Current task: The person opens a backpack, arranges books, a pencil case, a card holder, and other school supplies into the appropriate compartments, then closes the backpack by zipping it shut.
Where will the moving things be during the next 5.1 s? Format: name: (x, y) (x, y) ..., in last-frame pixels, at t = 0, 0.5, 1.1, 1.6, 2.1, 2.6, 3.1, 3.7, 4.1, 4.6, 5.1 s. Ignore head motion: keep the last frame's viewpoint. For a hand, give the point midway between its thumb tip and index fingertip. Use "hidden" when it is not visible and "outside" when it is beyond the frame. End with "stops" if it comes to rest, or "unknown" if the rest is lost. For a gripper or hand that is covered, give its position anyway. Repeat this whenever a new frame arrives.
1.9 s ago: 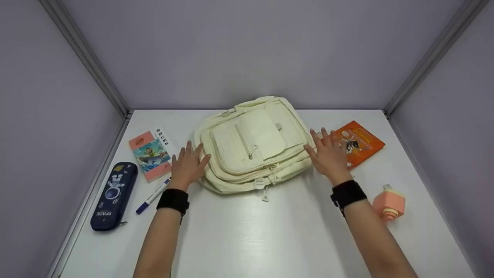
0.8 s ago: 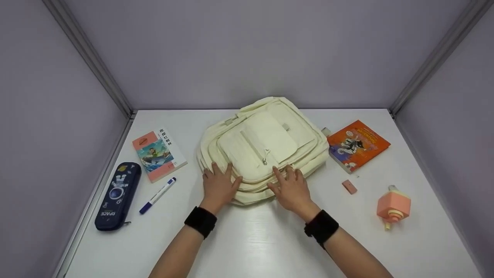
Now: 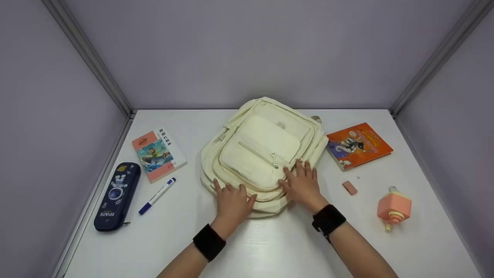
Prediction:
left hand: (249, 189) (263, 200) (264, 192) (254, 168) (253, 167) (250, 165) unknown
right hand: (283, 173) (286, 165) (289, 156) (294, 152) (318, 153) (314, 155) (303, 150) (305, 152) (312, 158) (311, 163) (313, 174)

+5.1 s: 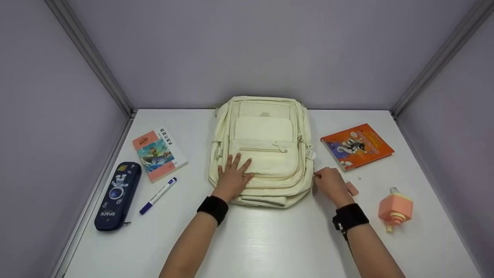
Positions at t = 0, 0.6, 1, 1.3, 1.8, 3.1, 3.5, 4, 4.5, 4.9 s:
right hand: (315, 175) (315, 192) (315, 201) (307, 200) (294, 201) (264, 197) (266, 200) (271, 201) (270, 201) (276, 196)

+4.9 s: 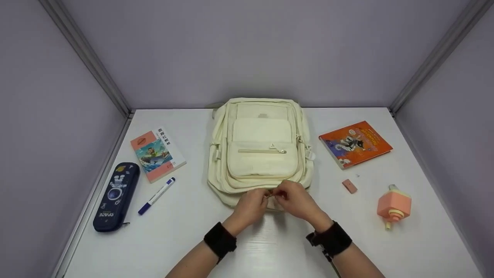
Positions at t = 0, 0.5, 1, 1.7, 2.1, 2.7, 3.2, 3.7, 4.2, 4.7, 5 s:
left hand: (268, 195) (270, 195) (267, 196) (246, 194) (235, 192) (211, 186) (216, 188) (218, 189) (208, 178) (206, 166) (208, 160)
right hand: (274, 194) (276, 183) (278, 186) (278, 186) (279, 183) (281, 184) (270, 188) (264, 191) stops

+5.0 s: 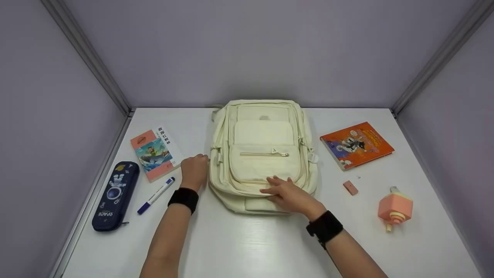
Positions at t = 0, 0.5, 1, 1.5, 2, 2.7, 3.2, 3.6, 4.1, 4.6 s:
cream backpack: (263, 156) (263, 156) (262, 156) (263, 156) (263, 157) (262, 162) stops
left hand: (208, 160) (209, 152) (209, 153) (224, 151) (253, 185) (247, 185) (246, 171) (246, 165) (241, 163) (236, 147)

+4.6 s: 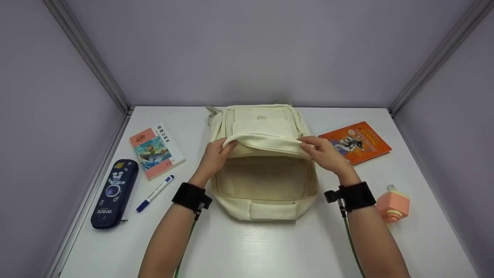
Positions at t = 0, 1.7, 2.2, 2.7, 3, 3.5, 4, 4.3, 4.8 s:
cream backpack: (262, 161) (257, 160) (258, 160) (253, 157) stops
orange book: (356, 143) (350, 141) (337, 142) (327, 148) stops
left hand: (236, 145) (222, 135) (224, 131) (218, 131) (214, 131) (216, 132) (218, 135) stops
right hand: (299, 142) (338, 158) (335, 164) (333, 167) (332, 166) (335, 168) (337, 167) (338, 165) (343, 161)

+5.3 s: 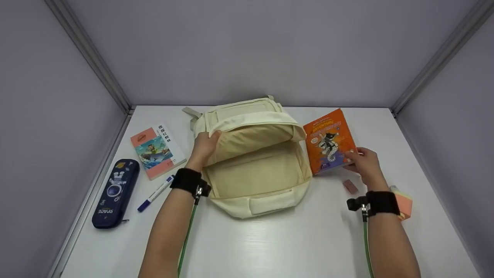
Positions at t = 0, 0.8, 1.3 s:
orange book: (330, 141) (337, 120) (315, 131)
right hand: (348, 149) (358, 136) (342, 144)

